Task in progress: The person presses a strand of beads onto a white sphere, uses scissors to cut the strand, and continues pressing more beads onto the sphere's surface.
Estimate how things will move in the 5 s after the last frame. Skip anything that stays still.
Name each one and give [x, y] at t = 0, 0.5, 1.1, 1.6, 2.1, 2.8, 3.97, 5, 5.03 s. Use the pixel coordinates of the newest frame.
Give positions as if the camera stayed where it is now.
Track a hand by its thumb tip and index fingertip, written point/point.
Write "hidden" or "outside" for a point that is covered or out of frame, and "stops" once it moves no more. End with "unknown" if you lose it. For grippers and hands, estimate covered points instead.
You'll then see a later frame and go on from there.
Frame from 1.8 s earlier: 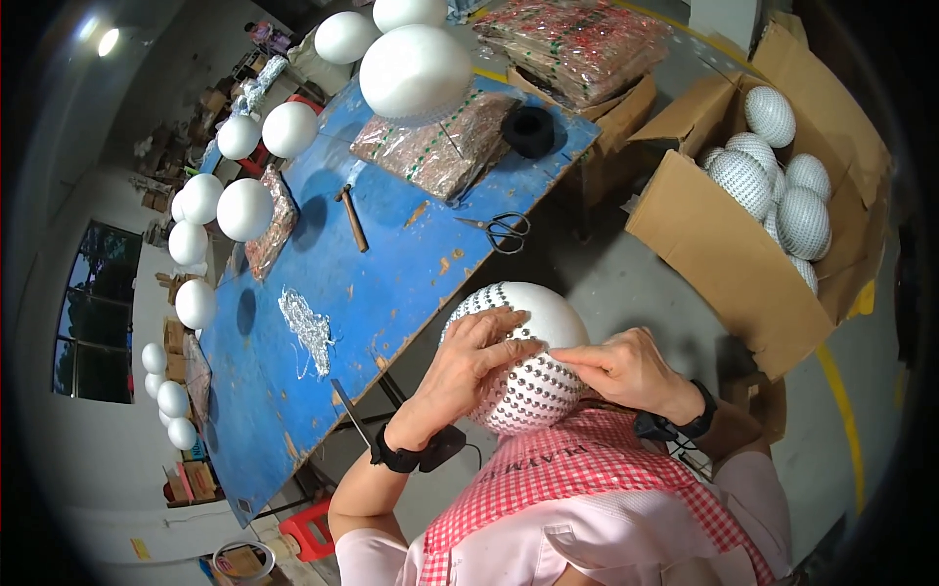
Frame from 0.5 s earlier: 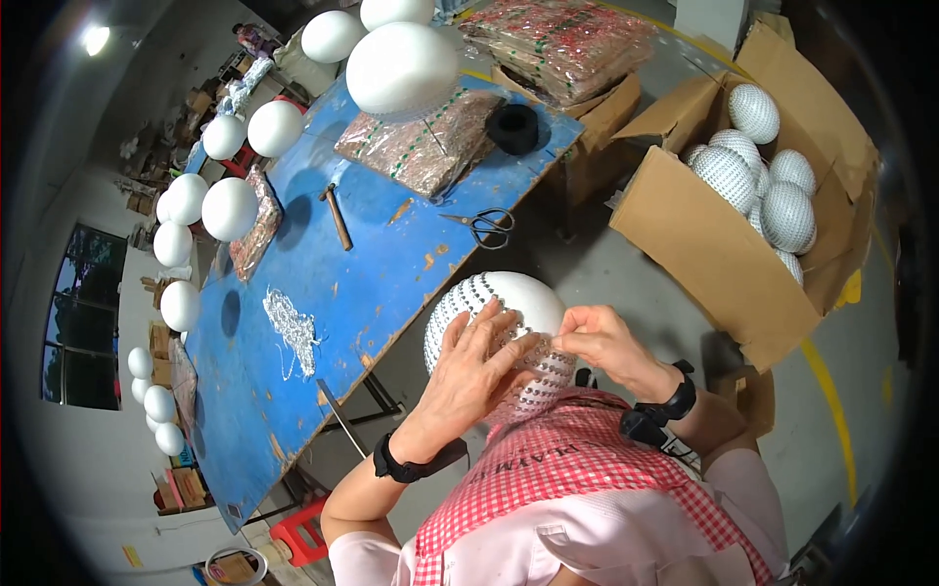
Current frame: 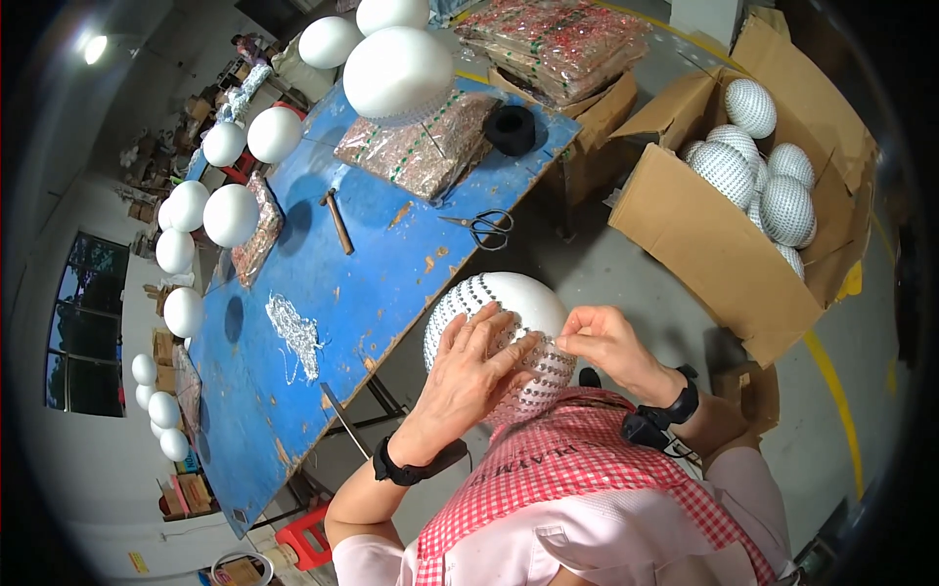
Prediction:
large white sphere partly covered with silver beads: [499, 346] [503, 346] [510, 343] [522, 341] [527, 339] stops
silver bead strand: [550, 341] [558, 341] [584, 343] [599, 344] [600, 357] [597, 346] [595, 347] [579, 342] [583, 342]
left hand: [525, 378]/[536, 335] [537, 381]/[543, 333] [536, 379]/[561, 335] [533, 371]/[555, 335] [535, 365]/[555, 331] [537, 367]/[558, 331] [531, 367]/[568, 323] [556, 362]/[562, 312] [558, 364]/[564, 314]
right hand: [559, 341]/[562, 346] [561, 344]/[570, 353] [596, 341]/[598, 343] [615, 336]/[611, 343] [611, 369]/[614, 375] [601, 354]/[604, 350] [610, 347]/[614, 375] [588, 343]/[594, 361] [591, 340]/[595, 356]

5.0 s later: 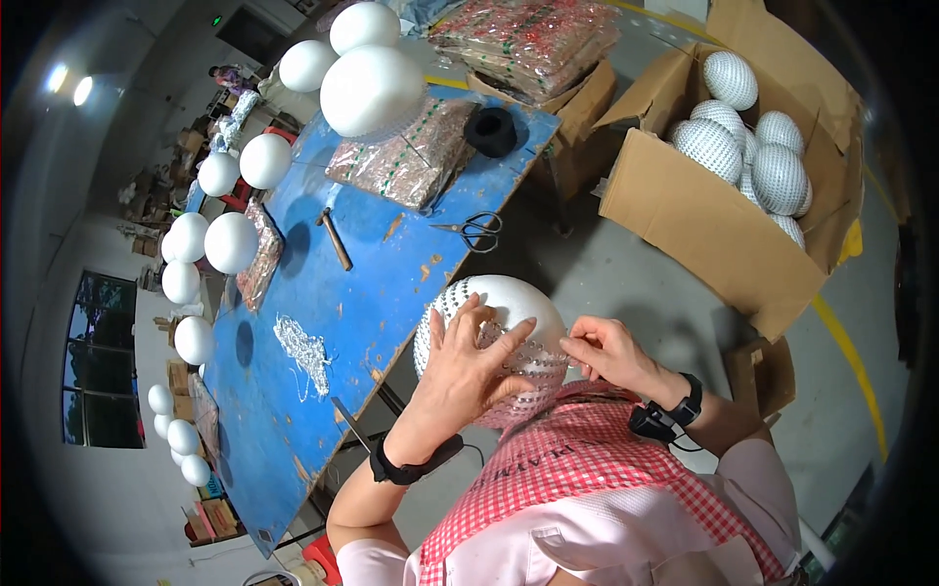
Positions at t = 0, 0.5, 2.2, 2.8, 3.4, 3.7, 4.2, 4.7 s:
silver bead strand: [555, 349] [564, 371] [573, 357] [563, 352] [551, 354] [561, 356] [574, 367] [559, 364]
left hand: [522, 374]/[524, 325] [503, 382]/[536, 347] [505, 391]/[548, 348] [525, 388]/[544, 340] [513, 396]/[540, 357] [526, 397]/[547, 356] [499, 401]/[534, 367] [509, 407]/[531, 367]
right hand: [562, 346]/[570, 361] [578, 381]/[585, 379] [584, 360]/[588, 382] [565, 353]/[567, 364] [560, 358]/[571, 365] [571, 358]/[583, 362] [573, 377]/[581, 370] [566, 365]/[577, 376]

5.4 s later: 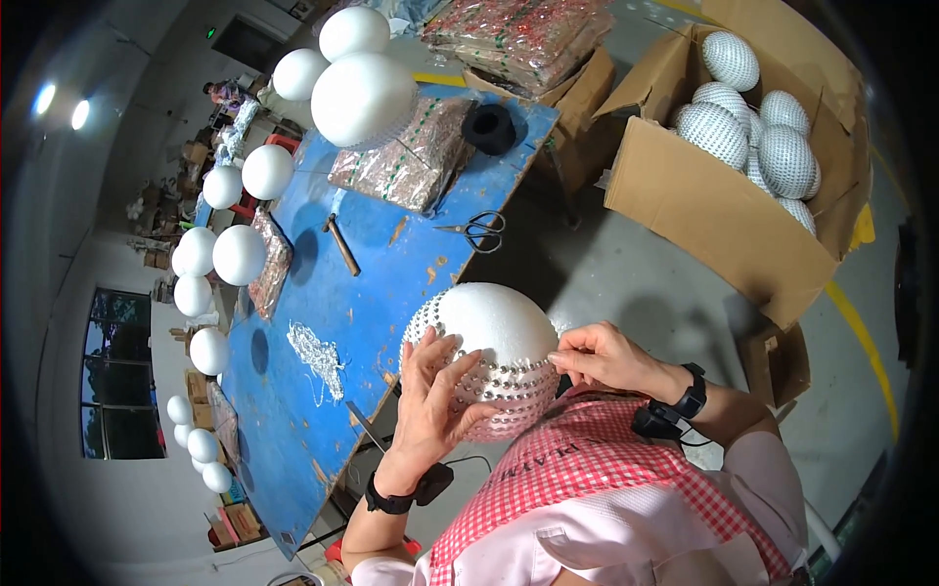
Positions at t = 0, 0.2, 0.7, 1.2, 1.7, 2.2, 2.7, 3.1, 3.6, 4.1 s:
large white sphere partly covered with silver beads: [481, 360] [482, 361] [484, 367] [486, 367] [485, 361] [486, 348] [484, 353] [442, 403] [403, 447] [448, 462]
silver bead strand: [543, 360] [540, 360] [541, 370] [543, 381] [541, 365] [537, 348] [545, 336] [557, 428] [504, 507] [589, 573]
left hand: [498, 415]/[475, 355] [496, 412]/[470, 355] [506, 420]/[518, 382] [506, 419]/[522, 384] [509, 412]/[518, 374] [506, 399]/[486, 339] [491, 405]/[431, 336] [444, 481]/[379, 405] [381, 514]/[347, 484] [424, 548]/[400, 539]
right hand: [554, 358]/[565, 375] [550, 356]/[563, 372] [550, 373]/[565, 387] [558, 388]/[575, 398] [553, 367]/[570, 369] [545, 346]/[569, 359] [546, 339]/[572, 355] [569, 370]/[573, 402] [543, 518]/[539, 532] outside

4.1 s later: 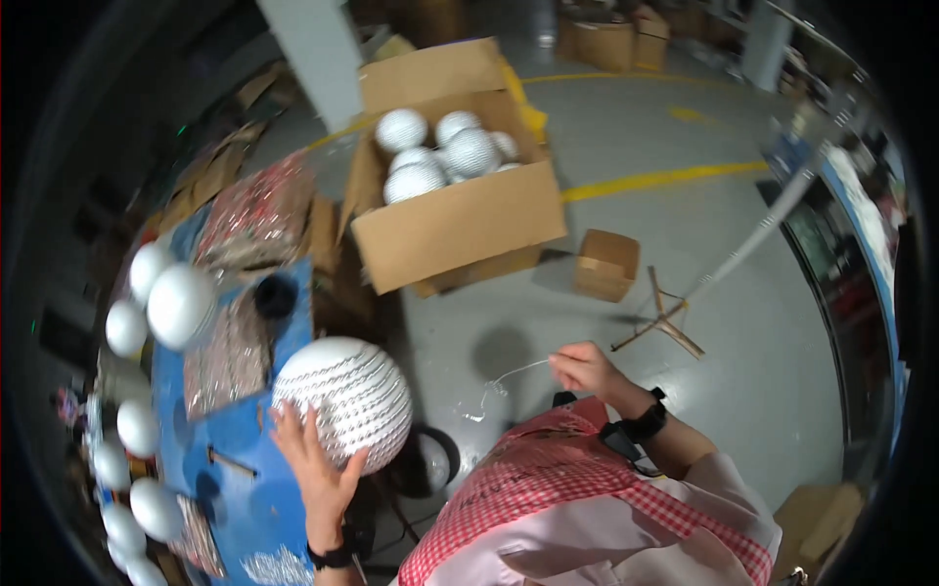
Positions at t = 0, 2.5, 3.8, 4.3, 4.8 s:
silver bead strand: [521, 368] hidden [636, 294] [594, 354] [595, 308]
left hand: [366, 454]/[310, 408] [499, 377]/[485, 338] [556, 385]/[549, 392] [595, 358]/[591, 363] [511, 416]/[506, 422]

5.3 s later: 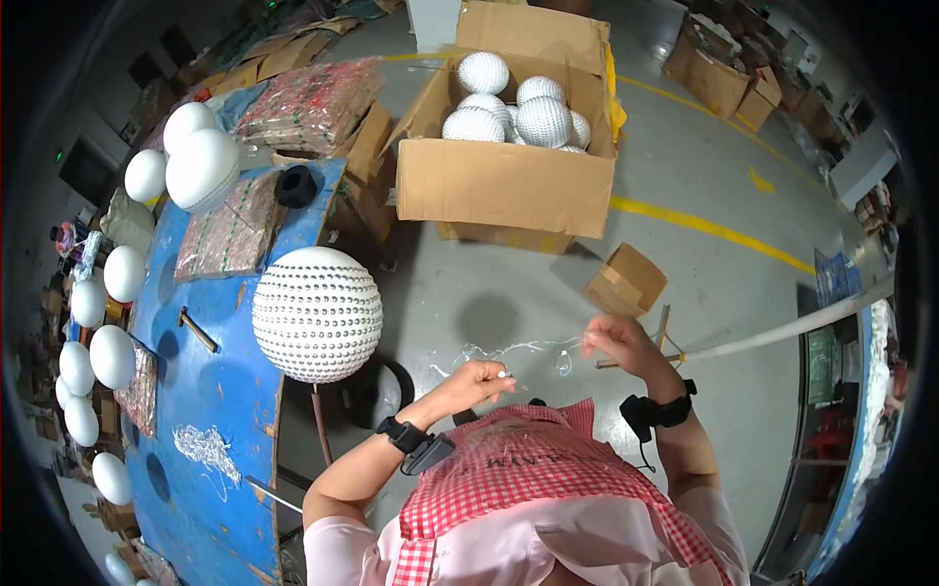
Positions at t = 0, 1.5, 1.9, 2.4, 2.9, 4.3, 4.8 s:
silver bead strand: [536, 349] [485, 354] [441, 380] [345, 360] [374, 215] [314, 206] [308, 196]
left hand: [519, 382]/[513, 396] [527, 372]/[530, 368] [426, 392]/[439, 381] [327, 364]/[340, 344] [364, 226]/[369, 205] [289, 244]/[243, 211] [270, 232]/[233, 216]
right hand: [575, 353]/[571, 352] [515, 369]/[501, 353] [445, 391]/[443, 390] [360, 358]/[353, 349] [388, 221]/[382, 209] [319, 197]/[323, 203] [315, 190]/[318, 194]

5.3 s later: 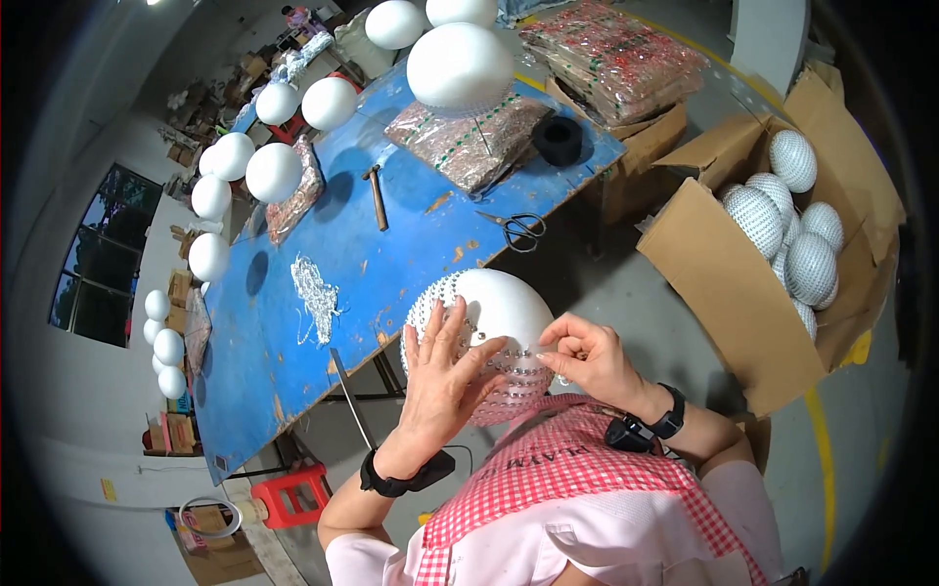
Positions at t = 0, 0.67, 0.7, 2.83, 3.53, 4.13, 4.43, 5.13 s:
silver bead strand: [528, 355] [525, 353] [525, 353] [509, 357] [522, 355] [520, 352] [520, 351] [530, 353]
left hand: [499, 382]/[503, 341] [503, 383]/[521, 355] [504, 383]/[523, 355] [506, 376]/[501, 361] [491, 368]/[497, 345] [494, 370]/[500, 347] [491, 369]/[500, 346] [502, 383]/[513, 355]
right hand: [542, 359]/[545, 354] [538, 358]/[543, 345] [539, 358]/[544, 346] [518, 362]/[520, 354] [533, 355]/[533, 356] [531, 355]/[533, 357] [532, 354]/[532, 357] [541, 355]/[550, 361]

